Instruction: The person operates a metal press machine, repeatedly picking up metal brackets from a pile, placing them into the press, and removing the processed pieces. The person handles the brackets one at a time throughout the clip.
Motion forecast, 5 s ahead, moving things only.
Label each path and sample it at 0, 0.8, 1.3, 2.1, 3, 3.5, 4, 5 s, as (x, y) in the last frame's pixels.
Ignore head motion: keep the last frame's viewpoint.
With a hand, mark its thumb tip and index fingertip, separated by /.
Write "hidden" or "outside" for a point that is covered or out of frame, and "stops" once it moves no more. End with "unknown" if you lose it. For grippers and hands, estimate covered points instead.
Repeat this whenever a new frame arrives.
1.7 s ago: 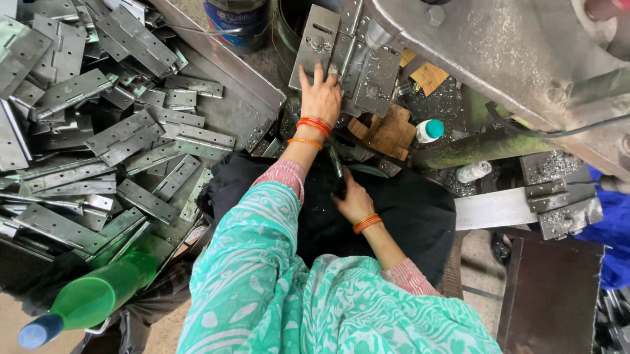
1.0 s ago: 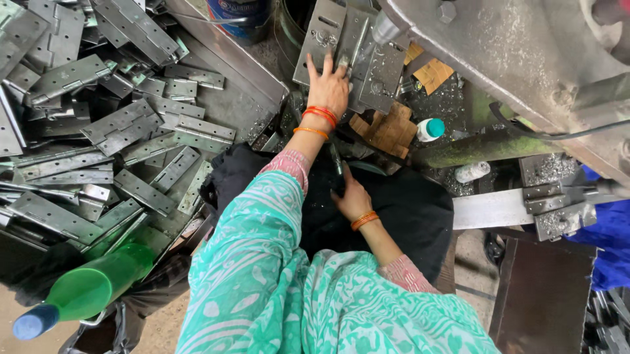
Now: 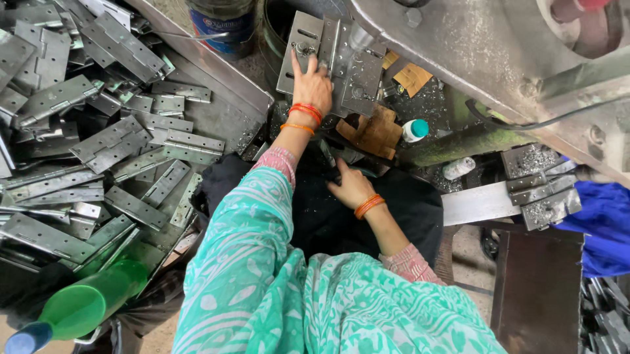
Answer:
steel hinge: (335, 47) (339, 81) (357, 84) (339, 71) (339, 65) (348, 48) (347, 36) (336, 47)
bent metal lever with black grip: (330, 160) (336, 159) (335, 152) (335, 152) (328, 174) (332, 167) (334, 157) (313, 163)
left hand: (329, 87)/(323, 85) (333, 108)/(328, 104) (324, 81)/(327, 66) (328, 100)/(326, 95) (327, 97)/(326, 97) (334, 82)/(334, 80) (336, 79)/(329, 71) (181, 193)/(175, 181)
right hand: (329, 186)/(337, 159) (333, 181)/(343, 153) (376, 106)/(382, 97) (338, 168)/(344, 142) (322, 201)/(322, 181) (333, 192)/(336, 171) (335, 174)/(339, 157) (323, 182)/(326, 165)

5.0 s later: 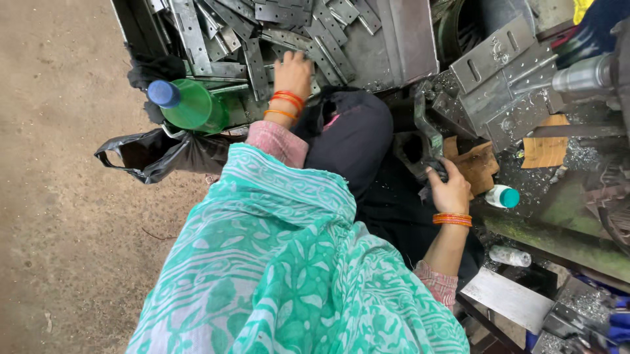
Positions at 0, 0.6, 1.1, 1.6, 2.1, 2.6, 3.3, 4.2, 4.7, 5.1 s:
steel hinge: hidden (310, 64) (320, 29) (549, 73) (557, 69) (553, 73) (545, 74) (568, 67) (553, 75) (554, 76)
bent metal lever with black grip: (433, 148) (434, 146) (449, 148) (457, 148) (455, 144) (443, 150) (447, 150) (443, 158) (470, 151) (444, 165)
left hand: (304, 78)/(308, 65) (304, 76)/(309, 61) (315, 31)/(315, 4) (495, 84)/(515, 71) (487, 104)/(497, 90) (486, 102)/(488, 95) (497, 96)/(493, 90) (511, 85)/(512, 81) (505, 83)/(511, 78) (511, 82)/(523, 75)
right hand: (428, 169)/(440, 158) (428, 169)/(439, 156) (435, 164)/(446, 151) (442, 164)/(457, 151) (434, 166)/(453, 151) (427, 167)/(443, 152) (429, 167)/(445, 155) (416, 178)/(434, 164) (435, 168)/(448, 156) (409, 183)/(425, 167)

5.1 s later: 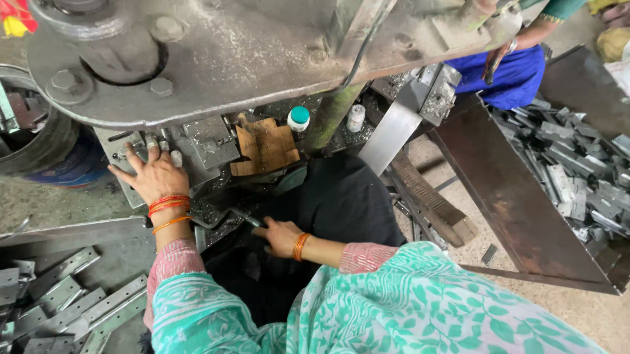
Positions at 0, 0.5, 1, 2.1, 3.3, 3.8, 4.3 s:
steel hinge: (164, 141) (169, 139) (182, 169) (194, 169) (184, 161) (177, 149) (178, 143)
bent metal lever with black grip: (250, 221) (243, 217) (237, 214) (242, 214) (239, 211) (234, 205) (246, 209)
left hand: (171, 166)/(166, 153) (178, 160)/(169, 156) (204, 202)/(192, 196) (161, 179)/(156, 169) (197, 198)/(186, 184) (191, 185)/(183, 174) (197, 184)/(189, 174)
right hand: (267, 251)/(253, 233) (260, 245)/(249, 228) (254, 241)/(243, 224) (227, 168)/(226, 158) (257, 240)/(243, 211) (253, 231)/(244, 199) (266, 237)/(255, 201)

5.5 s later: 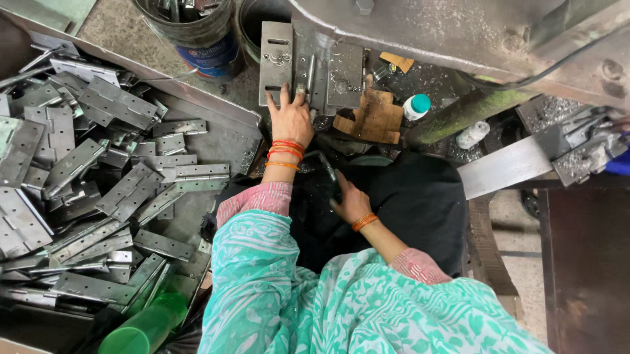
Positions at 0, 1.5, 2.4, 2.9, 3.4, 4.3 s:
steel hinge: (311, 76) (306, 46) stops
steel hinge: (204, 246) (204, 246) hidden hidden (224, 219) (298, 100)
bent metal lever with black grip: (331, 175) (322, 159) (341, 142) (334, 144) (332, 148) (323, 160)
left hand: (309, 112)/(304, 103) (304, 86)/(300, 82) (220, 132)/(202, 119) (216, 193)/(198, 187) (216, 219)/(203, 208) (311, 126)/(308, 106)
right hand: (331, 203)/(337, 168) (328, 186)/(332, 154) (342, 170)/(345, 149) (336, 173)/(338, 150) (333, 175)/(335, 151) (324, 181)/(328, 157)

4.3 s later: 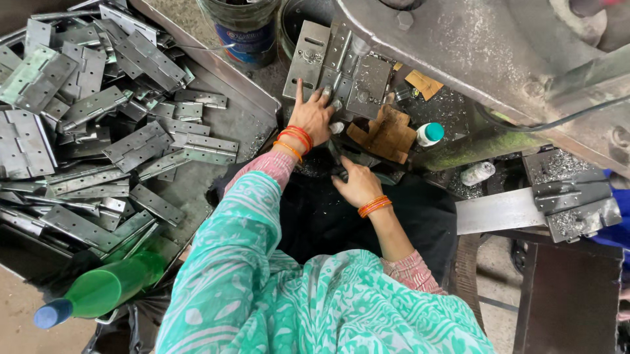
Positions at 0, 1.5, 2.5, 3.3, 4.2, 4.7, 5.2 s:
steel hinge: (335, 93) (335, 65) (336, 57) (338, 52) (338, 49) (335, 88) (332, 100)
left hand: (332, 127)/(333, 108) (336, 95)/(328, 92) (337, 91)/(333, 90) (340, 87)/(334, 80) (338, 86)/(329, 86) (329, 115)/(323, 110) (326, 95)/(323, 84)
right hand: (333, 180)/(341, 159) (337, 180)/(339, 159) (331, 194)/(335, 174) (334, 192)/(336, 172) (337, 183)/(339, 164) (337, 181)/(342, 159) (357, 143)/(368, 123)

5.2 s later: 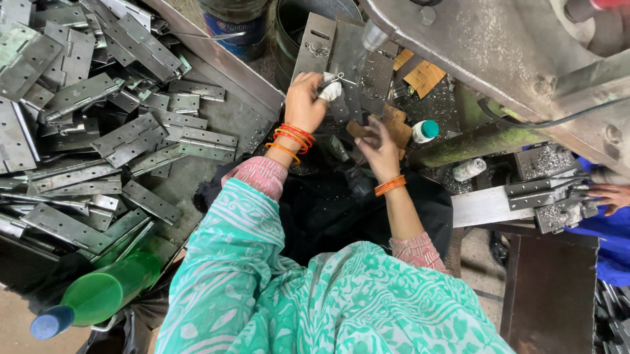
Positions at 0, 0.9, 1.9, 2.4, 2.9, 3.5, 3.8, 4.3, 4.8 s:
steel hinge: (340, 96) (341, 86) (344, 75) (346, 77) (341, 70) (342, 64) (338, 63) (343, 61) (340, 51)
bent metal lever with black grip: (342, 155) (342, 155) (339, 164) (350, 150) (341, 160) (336, 163) (335, 155) (332, 164) (330, 174)
left hand: (329, 92)/(326, 80) (331, 119)/(328, 103) (329, 106)/(332, 96) (335, 113)/(338, 97) (325, 101)/(329, 90) (331, 93)/(326, 92) (332, 94)/(327, 93) (333, 92)/(330, 87) (335, 85)/(333, 79)
right hand: (357, 140)/(368, 121) (349, 140)/(350, 120) (335, 189)/(337, 170) (347, 178)/(349, 163) (338, 192)/(341, 170) (334, 193)/(338, 173) (335, 183)/(339, 164) (331, 193)/(333, 171) (323, 197)/(328, 178)

